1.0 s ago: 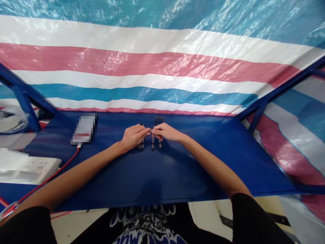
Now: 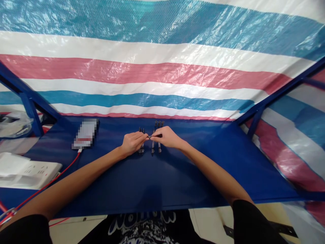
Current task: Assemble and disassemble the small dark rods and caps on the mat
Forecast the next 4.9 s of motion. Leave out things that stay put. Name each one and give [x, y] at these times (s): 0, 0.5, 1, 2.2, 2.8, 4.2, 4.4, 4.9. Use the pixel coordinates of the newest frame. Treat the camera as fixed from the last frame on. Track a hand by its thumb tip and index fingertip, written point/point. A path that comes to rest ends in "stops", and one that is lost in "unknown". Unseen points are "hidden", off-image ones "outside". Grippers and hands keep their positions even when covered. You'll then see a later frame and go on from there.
right hand: [151, 137]/[153, 143] [152, 137]/[152, 139] [151, 138]/[156, 144] [149, 137]/[151, 141] [147, 139]/[155, 147] [151, 140]/[150, 140] [145, 150]/[149, 155] [149, 136]/[151, 135]

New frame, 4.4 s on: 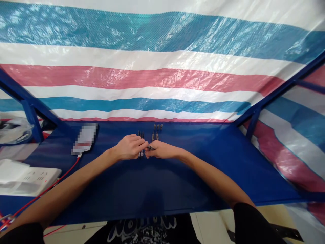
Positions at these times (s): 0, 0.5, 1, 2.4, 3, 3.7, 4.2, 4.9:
dark metal rod: [148, 146] [147, 137] [146, 142] [148, 140] [148, 140] [146, 138] [145, 142] [144, 141]
left hand: [142, 145]/[145, 146] [145, 137]/[144, 140] [144, 142]/[142, 143] [145, 141]/[141, 144] [145, 140]/[141, 142] [143, 138]/[142, 139] [143, 142]/[140, 143] [142, 141]/[138, 142]
right hand: [145, 154]/[149, 158] [148, 139]/[150, 138] [147, 142]/[153, 149] [151, 142]/[152, 142] [148, 142]/[150, 144] [148, 139]/[149, 144] [147, 140]/[158, 148] [144, 146]/[149, 147]

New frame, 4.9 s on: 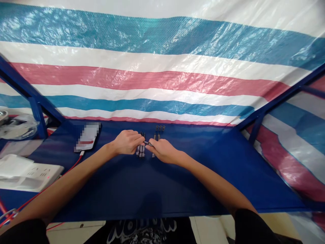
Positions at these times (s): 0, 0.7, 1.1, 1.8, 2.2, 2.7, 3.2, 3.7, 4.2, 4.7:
dark metal rod: [145, 142] [146, 140] [144, 143] [146, 138] [145, 140] [145, 142] [145, 142] [147, 139] [146, 142] [146, 131]
left hand: [144, 142]/[140, 143] [144, 139]/[139, 142] [142, 142]/[138, 143] [141, 138]/[138, 140] [143, 141]/[139, 143] [143, 142]/[140, 142] [143, 141]/[139, 142] [143, 138]/[142, 140] [141, 142]/[143, 141] [137, 131]/[137, 131]
right hand: [146, 147]/[151, 149] [147, 143]/[150, 143] [145, 147]/[150, 150] [147, 142]/[150, 145] [146, 145]/[151, 145] [145, 145]/[151, 150] [146, 143]/[153, 152] [147, 142]/[151, 141] [147, 144]/[158, 151] [156, 131]/[164, 138]

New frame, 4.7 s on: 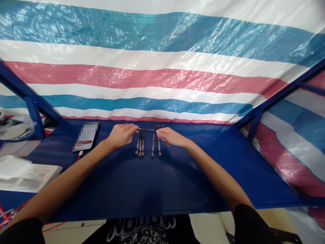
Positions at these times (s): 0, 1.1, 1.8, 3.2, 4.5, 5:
dark metal rod: [145, 130] [136, 136] [135, 143] [134, 143] [132, 145] [132, 145]
left hand: [136, 129]/[136, 129] [136, 138]/[131, 141] [136, 135]/[133, 143] [136, 133]/[131, 141] [137, 132]/[137, 131] [138, 131]/[137, 131]
right hand: [156, 130]/[163, 137] [169, 125]/[166, 124] [166, 127]/[165, 125] [166, 129]/[163, 122] [159, 131]/[157, 133] [158, 133]/[156, 134]

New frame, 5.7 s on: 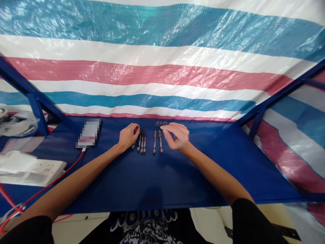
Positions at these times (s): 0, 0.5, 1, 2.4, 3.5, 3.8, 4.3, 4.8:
dark metal rod: [155, 143] [155, 143] [155, 143] [154, 128] [149, 128] [149, 129] [151, 130] [151, 135]
left hand: [138, 128]/[139, 129] [139, 129]/[139, 129] [139, 129]/[140, 129] [141, 130]/[142, 131] [140, 129]/[142, 129] [143, 131]/[143, 129] [147, 132]/[149, 130] [147, 138]/[151, 136]

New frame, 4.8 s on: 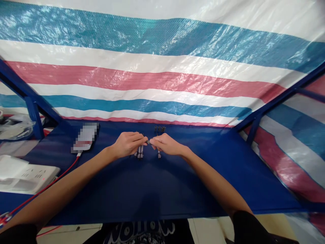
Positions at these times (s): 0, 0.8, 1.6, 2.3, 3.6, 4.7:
dark metal rod: [149, 141] [148, 144] [149, 149] [151, 144] [152, 146] [150, 143]
left hand: [145, 144]/[148, 141] [142, 144]/[144, 143] [140, 150]/[144, 150] [153, 143]/[149, 152] [150, 151]/[147, 150] [149, 146]/[145, 146]
right hand: [150, 141]/[157, 149] [147, 147]/[148, 153] [146, 153]/[147, 159] [153, 142]/[152, 141] [151, 149]/[152, 151] [148, 144]/[150, 143]

